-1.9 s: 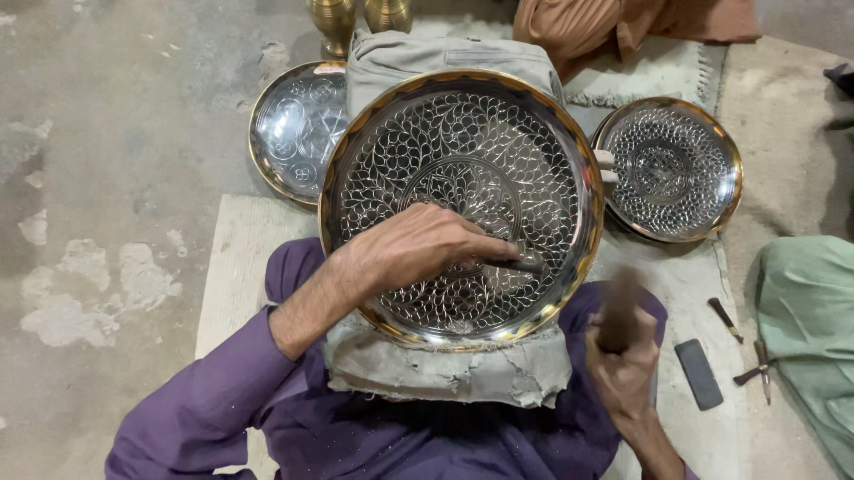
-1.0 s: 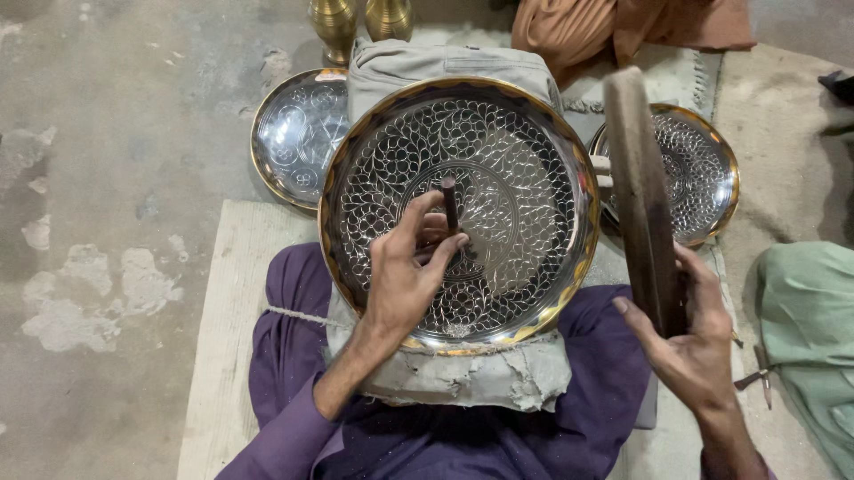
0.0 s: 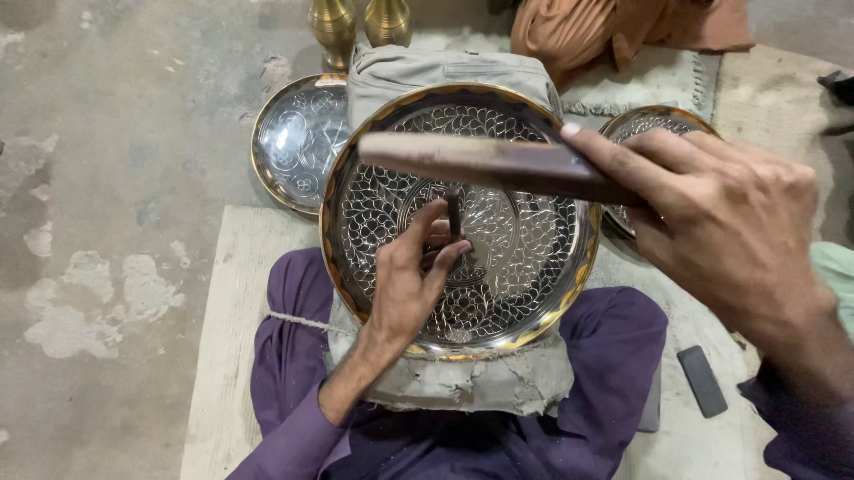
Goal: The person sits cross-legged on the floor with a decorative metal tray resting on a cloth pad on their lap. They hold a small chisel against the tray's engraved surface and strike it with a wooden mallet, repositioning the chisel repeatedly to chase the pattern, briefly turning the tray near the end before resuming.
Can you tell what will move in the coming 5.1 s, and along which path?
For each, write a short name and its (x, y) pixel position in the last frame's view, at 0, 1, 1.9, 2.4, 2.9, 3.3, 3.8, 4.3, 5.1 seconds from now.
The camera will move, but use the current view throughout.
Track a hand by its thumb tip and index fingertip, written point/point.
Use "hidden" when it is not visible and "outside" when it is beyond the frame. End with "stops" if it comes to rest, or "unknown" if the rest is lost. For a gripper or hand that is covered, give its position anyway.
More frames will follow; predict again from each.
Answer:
small dark metal chisel: (454, 220) (462, 223) (530, 281) (524, 269) (466, 205) (474, 208) (480, 214) (473, 213) (450, 223)
long wooden mallet stick: (520, 165) (519, 165) (590, 287) (633, 297) (640, 220) (605, 183) (562, 185) (538, 177) (540, 176)
left hand: (459, 235)/(455, 207) (465, 240)/(463, 207) (483, 263)/(525, 266) (480, 257)/(527, 252) (465, 234)/(468, 189) (463, 236)/(473, 188) (468, 242)/(478, 194) (461, 240)/(469, 196) (455, 243)/(448, 202)
right hand: (622, 204)/(580, 131) (603, 211)/(590, 145) (597, 323)/(628, 302) (606, 310)/(636, 290) (623, 292)/(656, 245) (642, 259)/(657, 192) (641, 233)/(627, 159) (611, 222)/(597, 152) (608, 181)/(569, 127)

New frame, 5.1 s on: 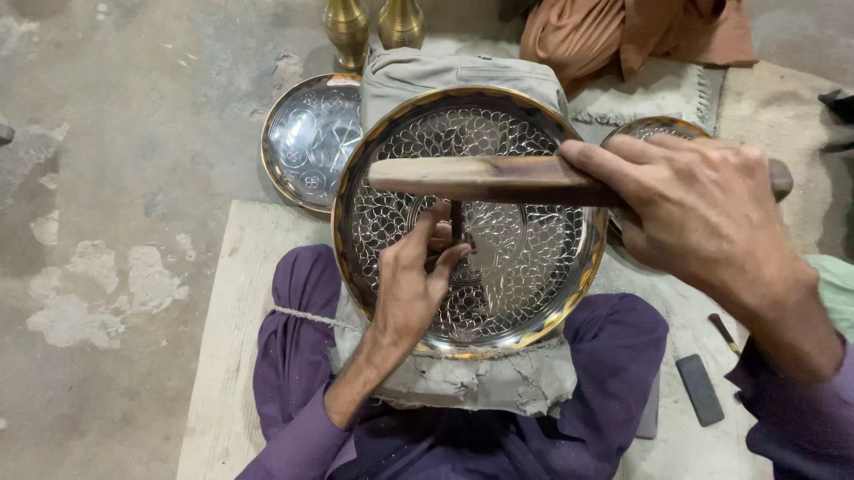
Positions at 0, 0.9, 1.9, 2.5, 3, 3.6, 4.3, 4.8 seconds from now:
small dark metal chisel: (456, 224) (462, 221) (468, 221) (446, 230) (436, 235) (450, 227) (474, 219) (485, 226)
long wooden mallet stick: (547, 180) (567, 118) (547, 122) (531, 189) (538, 189) (501, 144) (558, 187) (606, 152)
left hand: (460, 244)/(455, 203) (465, 244)/(466, 201) (459, 241)/(469, 209) (454, 250)/(438, 210) (449, 254)/(432, 218) (455, 255)/(447, 214) (471, 250)/(469, 205) (475, 254)/(482, 210)
right hand: (614, 187)/(578, 134) (614, 214)/(623, 131) (613, 214)/(583, 140) (584, 194)/(534, 138) (585, 200)/(537, 147) (589, 204)/(566, 132) (616, 244)/(610, 176) (614, 240)/(625, 183)

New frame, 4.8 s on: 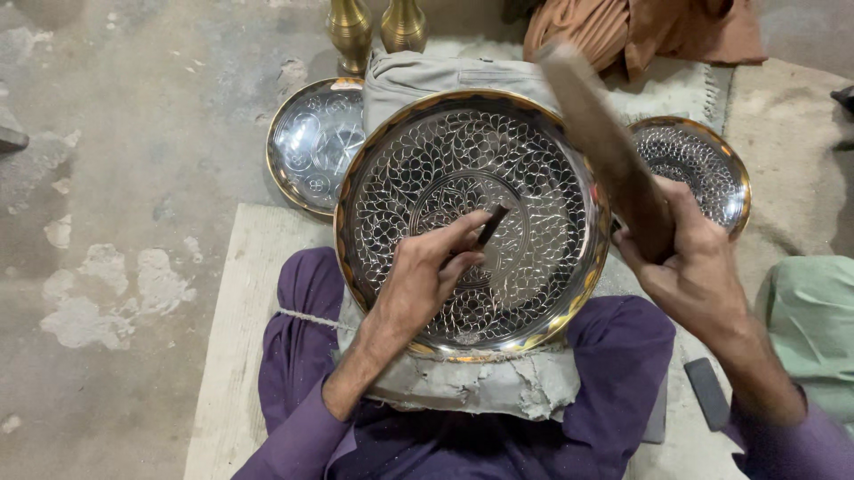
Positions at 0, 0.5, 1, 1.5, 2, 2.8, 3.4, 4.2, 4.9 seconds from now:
small dark metal chisel: (488, 228) (508, 240) (521, 262) (511, 254) (468, 219) (473, 218) (483, 226) (426, 219) (400, 156)
long wooden mallet stick: (610, 153) (645, 219) (632, 254) (576, 252) (619, 221) (541, 185) (618, 127) (601, 176) (588, 230)
left hand: (478, 256)/(485, 213) (484, 267)/(513, 226) (481, 276)/(524, 242) (481, 271)/(516, 236) (465, 246)/(467, 205) (468, 248)/(468, 205) (472, 249)/(482, 207) (431, 238)/(425, 202) (401, 173)/(389, 145)
right hand: (619, 242)/(630, 185) (622, 294)/(634, 247) (604, 303)/(621, 267) (612, 302)/(624, 269) (636, 287)/(649, 239) (618, 220)/(594, 155) (624, 225)/(638, 172) (624, 244)/(638, 209) (565, 299)/(585, 267)

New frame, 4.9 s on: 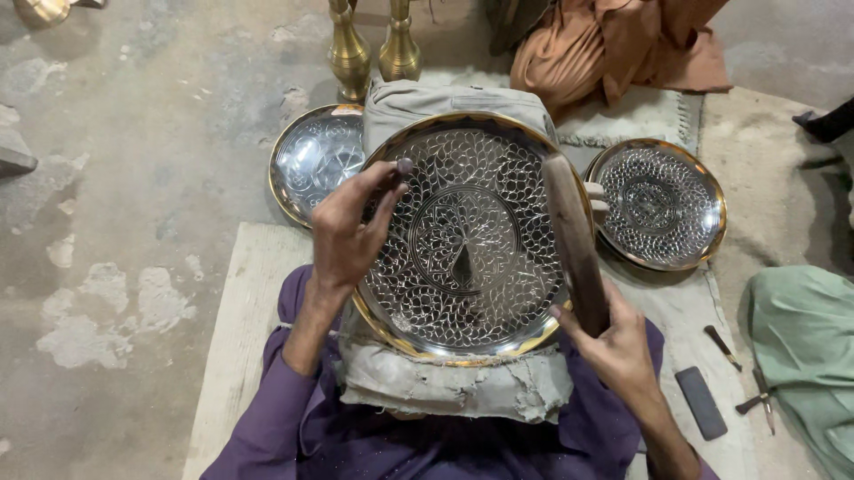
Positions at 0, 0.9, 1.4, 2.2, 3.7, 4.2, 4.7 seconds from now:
small dark metal chisel: (398, 175) (445, 218) (473, 217) (483, 224) (462, 231) (480, 216) (485, 222)
long wooden mallet stick: (576, 244) (711, 253) (595, 194) (547, 195) (544, 194) (561, 171) (549, 194)
left hand: (399, 191)/(387, 164) (452, 247)/(440, 198) (466, 244)/(474, 200) (475, 244)/(488, 204) (469, 250)/(456, 212) (476, 246)/(478, 205) (481, 247)/(485, 199)
right hand: (557, 311)/(575, 280) (596, 318)/(616, 308) (590, 301)/(604, 253) (632, 252)/(620, 182) (607, 228)/(574, 160) (652, 233)/(634, 170) (638, 238)/(627, 183)

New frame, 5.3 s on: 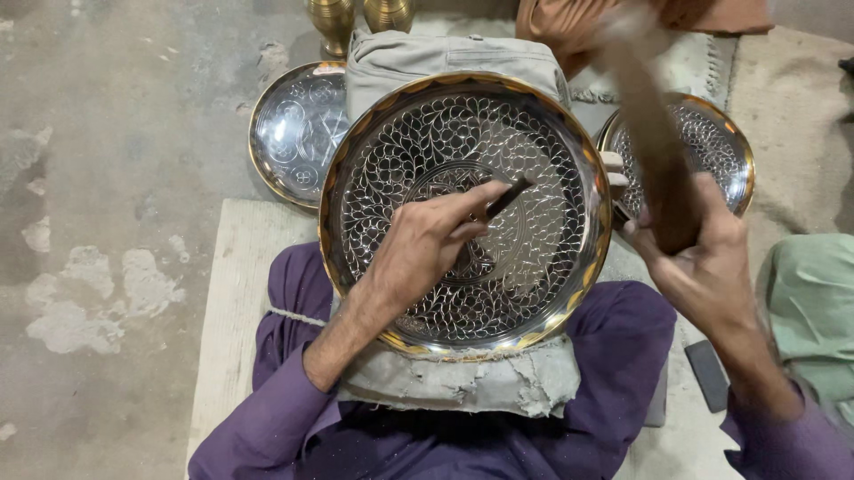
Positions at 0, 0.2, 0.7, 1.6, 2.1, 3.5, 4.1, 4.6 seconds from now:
small dark metal chisel: (502, 201) (511, 206) (530, 241) (480, 197) (484, 199) (525, 260) (514, 227) (524, 256)
long wooden mallet stick: (650, 133) (604, 181) (668, 271) (639, 130) (560, 150) (590, 267) (638, 256) (650, 269)
left hand: (484, 228)/(504, 180) (488, 234)/(516, 187) (488, 236)/(528, 231) (471, 229)/(480, 177) (470, 233)/(481, 187) (480, 242)/(537, 243) (486, 243)/(526, 210) (481, 241)/(525, 242)
right hand: (638, 229)/(653, 187) (639, 236)/(653, 202) (613, 273)/(642, 258) (647, 233)/(685, 168) (626, 228)/(637, 162) (605, 301)/(627, 288) (613, 298)/(632, 290) (608, 294)/(632, 285)

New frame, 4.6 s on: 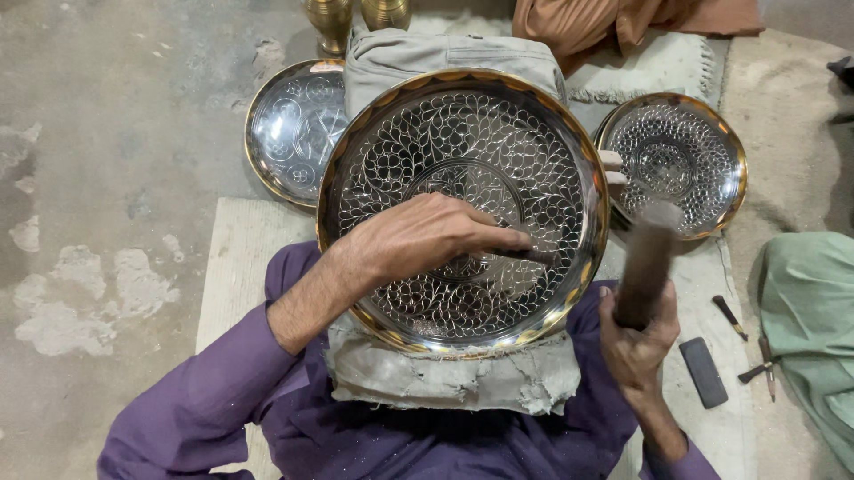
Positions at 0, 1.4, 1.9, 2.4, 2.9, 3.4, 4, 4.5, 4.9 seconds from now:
small dark metal chisel: (523, 255) (468, 197) (451, 202) (479, 198) (487, 200) (494, 202) (465, 197) stops
long wooden mallet stick: (646, 267) (559, 164) (536, 161) (622, 118) (586, 151) (677, 117) (608, 170) (604, 95) (546, 149)
left hand: (480, 240)/(523, 240) (458, 227)/(462, 180) (454, 224)/(446, 180) (468, 229)/(479, 180) (472, 231)/(485, 179) (474, 231)/(494, 180) (465, 225)/(463, 176) (466, 226)/(462, 182) (464, 225)/(460, 183)
right hand: (605, 292)/(628, 283) (652, 210)/(633, 143) (650, 218)/(616, 150) (645, 216)/(674, 165) (642, 223)/(648, 171) (653, 224)/(682, 169) (660, 237)/(657, 178) (661, 200)/(654, 118) (643, 182)/(603, 116)

